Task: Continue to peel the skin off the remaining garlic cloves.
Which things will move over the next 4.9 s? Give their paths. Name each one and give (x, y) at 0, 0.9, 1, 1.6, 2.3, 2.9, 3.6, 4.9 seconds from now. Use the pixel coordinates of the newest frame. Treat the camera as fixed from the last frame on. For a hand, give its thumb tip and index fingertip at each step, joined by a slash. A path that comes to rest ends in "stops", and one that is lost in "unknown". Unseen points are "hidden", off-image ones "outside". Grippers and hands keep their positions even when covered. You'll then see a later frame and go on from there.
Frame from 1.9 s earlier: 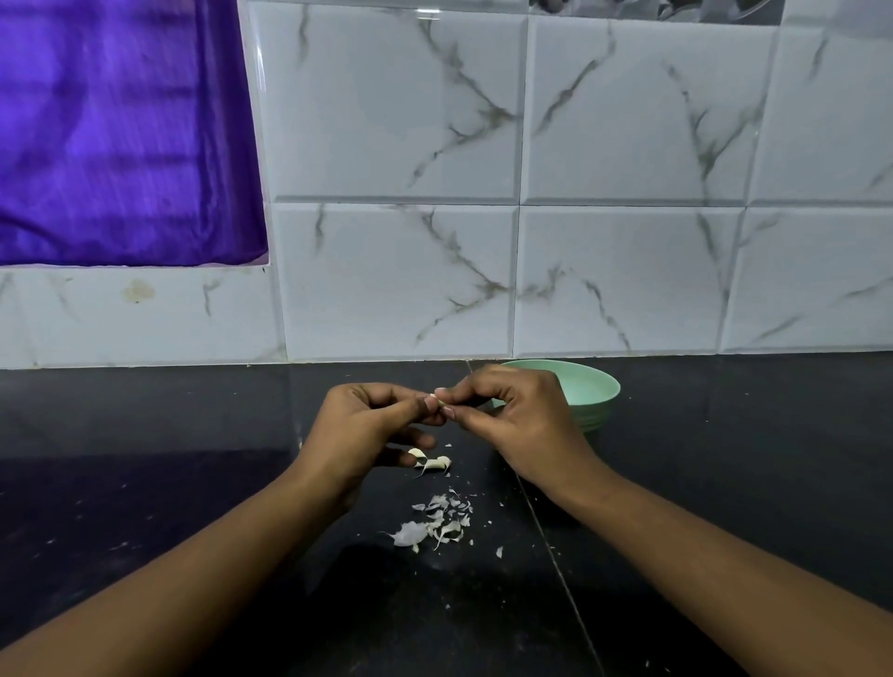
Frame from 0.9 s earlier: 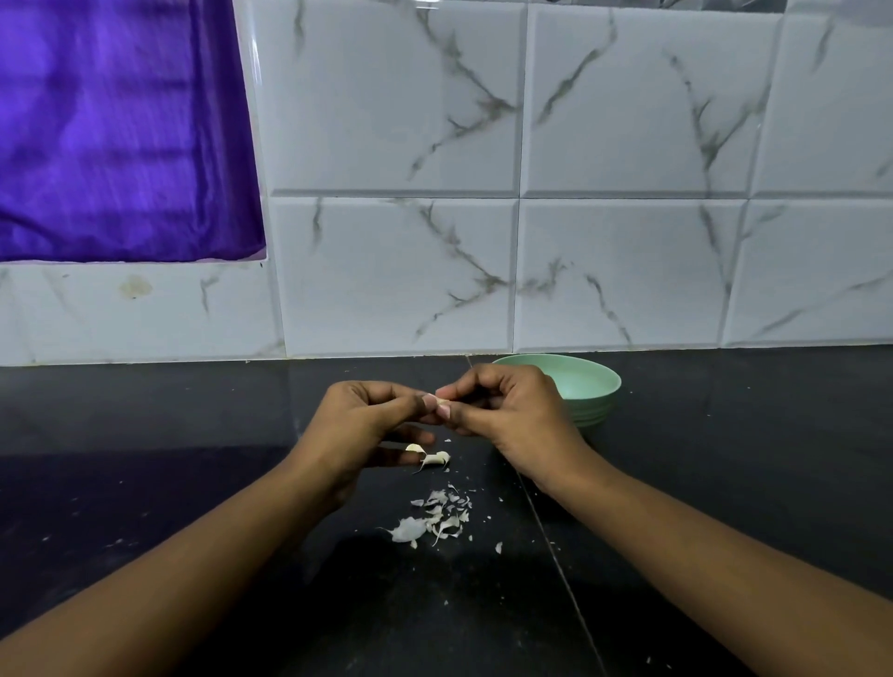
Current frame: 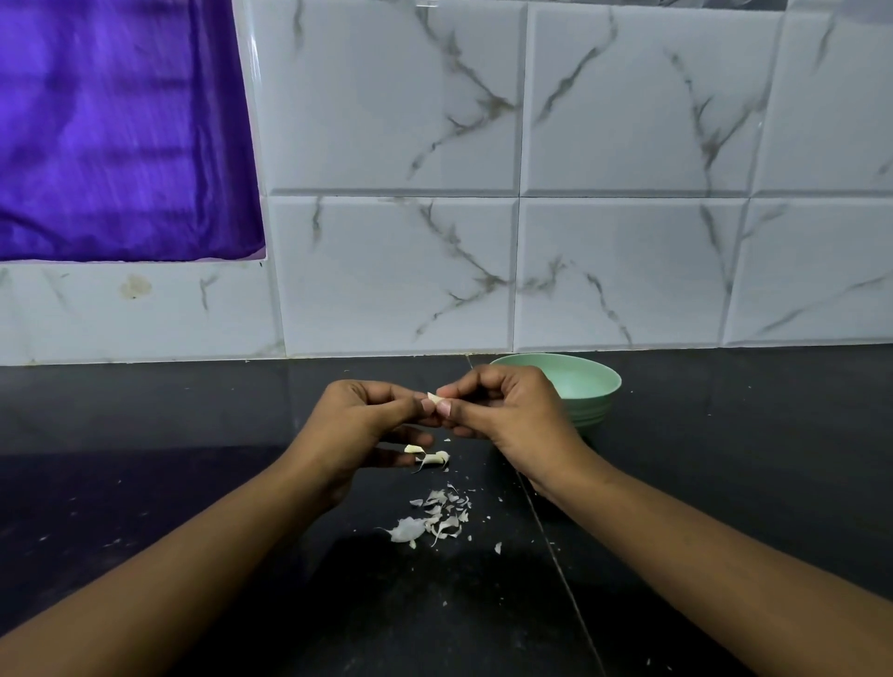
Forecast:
pale garlic clove: (435, 399) (437, 410) (442, 411) (455, 412) (448, 417) (446, 416) (435, 419) (438, 404)
left hand: (426, 402)/(438, 410) (412, 395)/(422, 407) (402, 389)/(416, 400) (423, 437)/(416, 423) (452, 422)/(447, 422) (453, 418)/(444, 421) (431, 405)/(428, 419) (429, 407)/(431, 413)
right hand: (435, 406)/(437, 399) (439, 414)/(438, 417) (444, 414)/(438, 418) (456, 413)/(450, 422) (446, 412)/(443, 423) (445, 414)/(446, 429) (439, 420)/(452, 421) (440, 407)/(439, 409)

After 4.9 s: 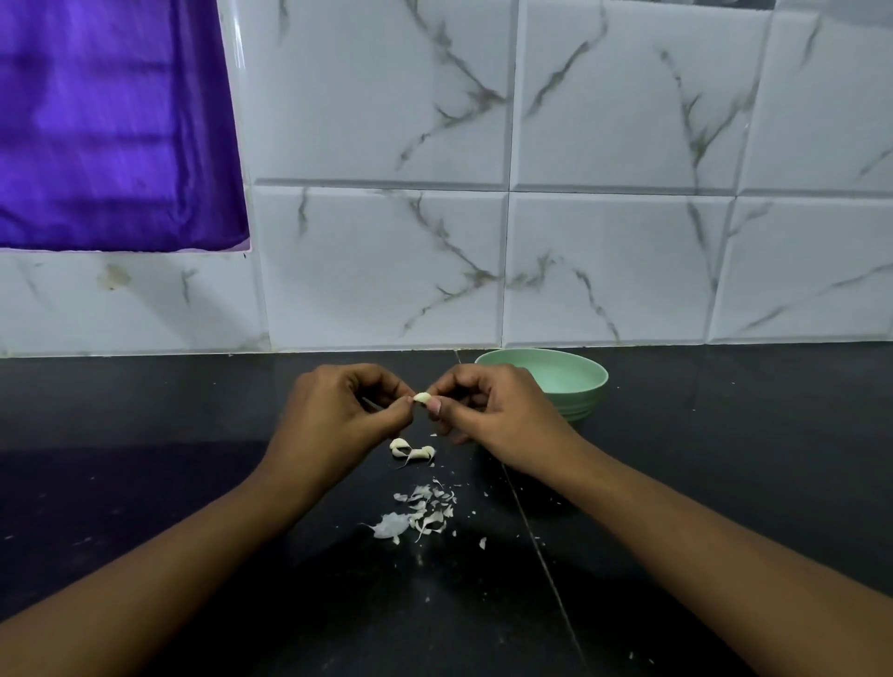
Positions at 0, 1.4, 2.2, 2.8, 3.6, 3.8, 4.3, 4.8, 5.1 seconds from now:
pale garlic clove: (423, 398) (433, 410) (424, 409) (432, 405) (425, 397) (424, 401) (425, 401) (432, 402) (440, 414)
left hand: (414, 402)/(416, 407) (406, 420)/(427, 397) (427, 409)/(427, 411) (424, 408)/(428, 410) (424, 400)/(432, 391) (420, 405)/(432, 394) (420, 406)/(434, 388) (391, 394)/(416, 391) (420, 448)/(430, 423)
right hand: (425, 401)/(424, 403) (433, 406)/(435, 410) (424, 411)/(428, 407) (430, 413)/(427, 398) (424, 405)/(428, 394) (420, 410)/(425, 402) (423, 410)/(429, 399) (436, 407)/(435, 386) (441, 418)/(437, 397)

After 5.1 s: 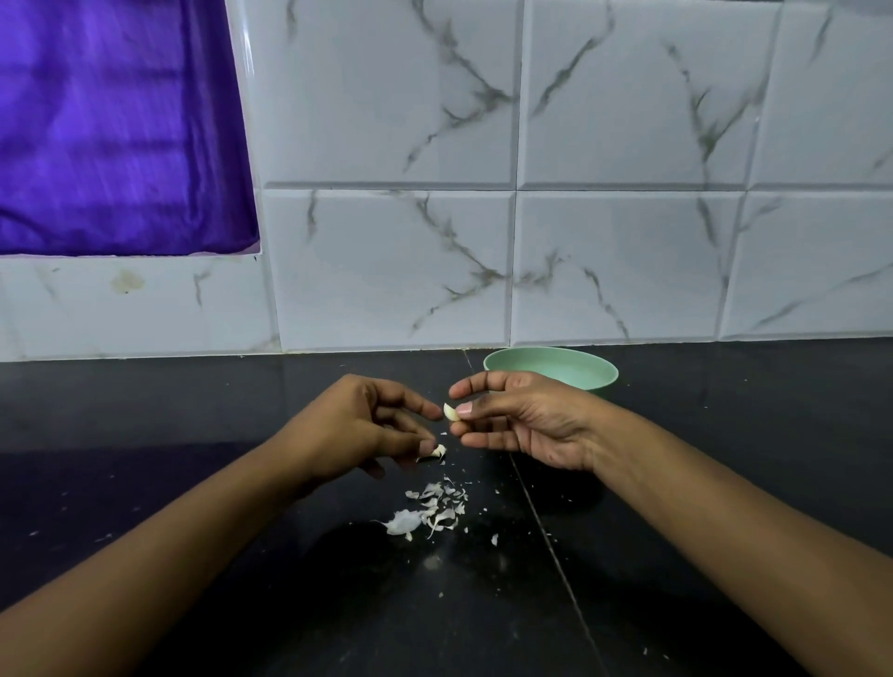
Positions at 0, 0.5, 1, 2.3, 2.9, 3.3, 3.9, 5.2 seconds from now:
pale garlic clove: (451, 412) (453, 410) (449, 405) (440, 396) (438, 395) (436, 395) (440, 392) (456, 409)
left hand: (432, 446)/(441, 421) (425, 452)/(429, 428) (442, 415)/(453, 394) (434, 398)/(445, 399) (431, 394)/(439, 403) (433, 397)/(437, 405) (431, 381)/(439, 395) (442, 454)/(421, 450)
right hand: (452, 416)/(447, 395) (453, 413)/(451, 393) (455, 408)/(450, 393) (436, 404)/(442, 392) (434, 404)/(443, 389) (433, 405)/(444, 390) (441, 395)/(437, 382) (456, 406)/(456, 409)

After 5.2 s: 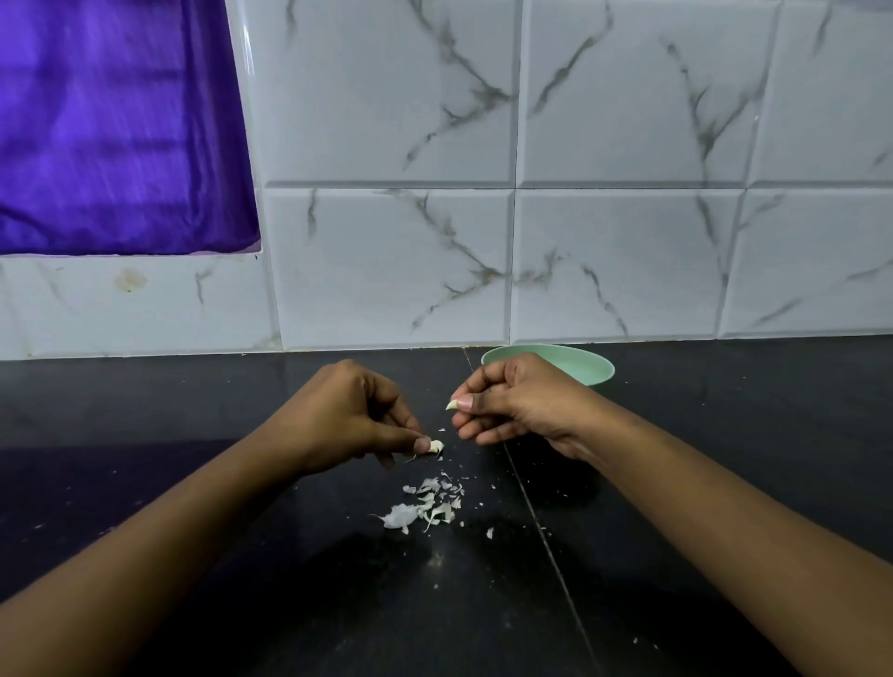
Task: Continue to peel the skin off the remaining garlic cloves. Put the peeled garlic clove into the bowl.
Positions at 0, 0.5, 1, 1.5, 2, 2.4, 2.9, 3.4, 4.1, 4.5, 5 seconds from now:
pale garlic clove: (452, 405) (453, 410) (439, 407) (441, 411) (442, 405) (489, 366) (562, 341) hidden hidden hidden hidden
small garlic clove: (437, 447) (437, 447) (437, 447) (437, 447) (437, 447) (437, 447) hidden hidden (439, 444) (437, 447) (448, 423)
light green bowl: (561, 367) (561, 367) (561, 367) (561, 367) (561, 367) (561, 367) (576, 374) (573, 381) (558, 381) stops
left hand: (438, 449)/(418, 445) (431, 446)/(427, 440) (454, 416)/(445, 427) (415, 393)/(405, 423) (439, 400)/(437, 437) (428, 385)/(432, 358) (502, 388)/(508, 378) (512, 383)/(512, 384) (379, 408)/(384, 407) (410, 456)/(414, 442) (428, 423)/(431, 417)
right hand: (453, 402)/(452, 404) (454, 409)/(454, 408) (441, 413)/(441, 403) (441, 416)/(441, 410) (439, 413)/(439, 400) (493, 374)/(491, 361) (567, 352)/(554, 337) (566, 342)/(544, 338) (439, 441)/(432, 434) (439, 443)/(429, 437) (447, 424)/(449, 412)

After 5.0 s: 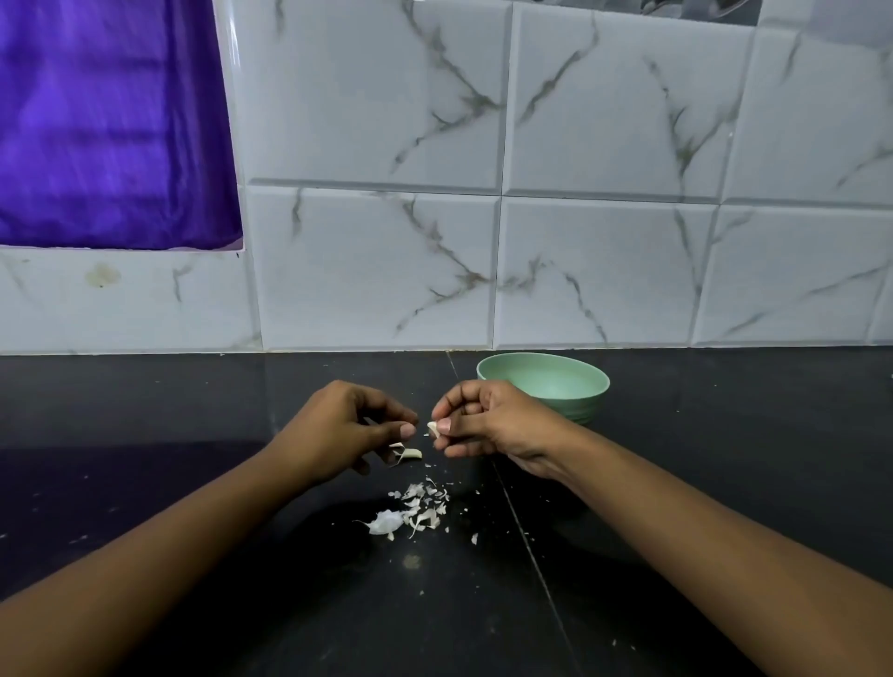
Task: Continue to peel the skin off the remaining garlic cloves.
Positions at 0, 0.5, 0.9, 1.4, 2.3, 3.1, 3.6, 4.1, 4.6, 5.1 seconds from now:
small garlic clove: (434, 429) (427, 430) (428, 419) (425, 417) (416, 422) hidden hidden (442, 454) (426, 439) (423, 398)
left hand: (414, 428)/(417, 422) (422, 426)/(419, 431) (422, 416)/(421, 427) (414, 416)/(425, 426) (405, 418)/(414, 436) (421, 461)/(399, 452) (408, 473)/(387, 479) (389, 495)/(397, 480) (389, 493)/(396, 467) (422, 411)/(426, 403)
right hand: (433, 430)/(435, 418) (421, 426)/(422, 414) (422, 432)/(427, 416) (418, 431)/(429, 417) (408, 433)/(416, 421) (439, 453)/(433, 448) (442, 452)/(430, 450) (438, 453)/(434, 448) (436, 445)/(427, 441) (424, 406)/(431, 399)

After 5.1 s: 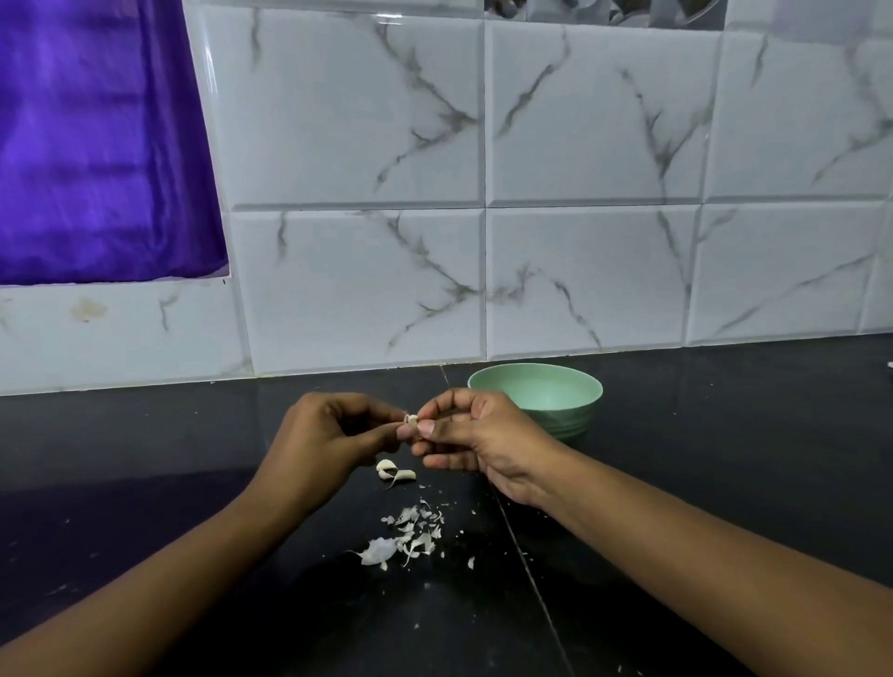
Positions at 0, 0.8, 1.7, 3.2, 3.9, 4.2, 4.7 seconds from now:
small garlic clove: (412, 419) (414, 428) (397, 403) (415, 451) (422, 441) (412, 418) (419, 423)
left hand: (410, 433)/(415, 423) (417, 438)/(415, 434) (402, 417)/(396, 412) (416, 456)/(399, 465) (416, 433)/(412, 443) (417, 432)/(416, 426) (417, 435)/(415, 429)
right hand: (414, 427)/(420, 419) (419, 428)/(417, 431) (431, 428)/(435, 444) (423, 457)/(412, 430) (421, 441)/(425, 436) (417, 420)/(422, 416) (432, 416)/(428, 421)

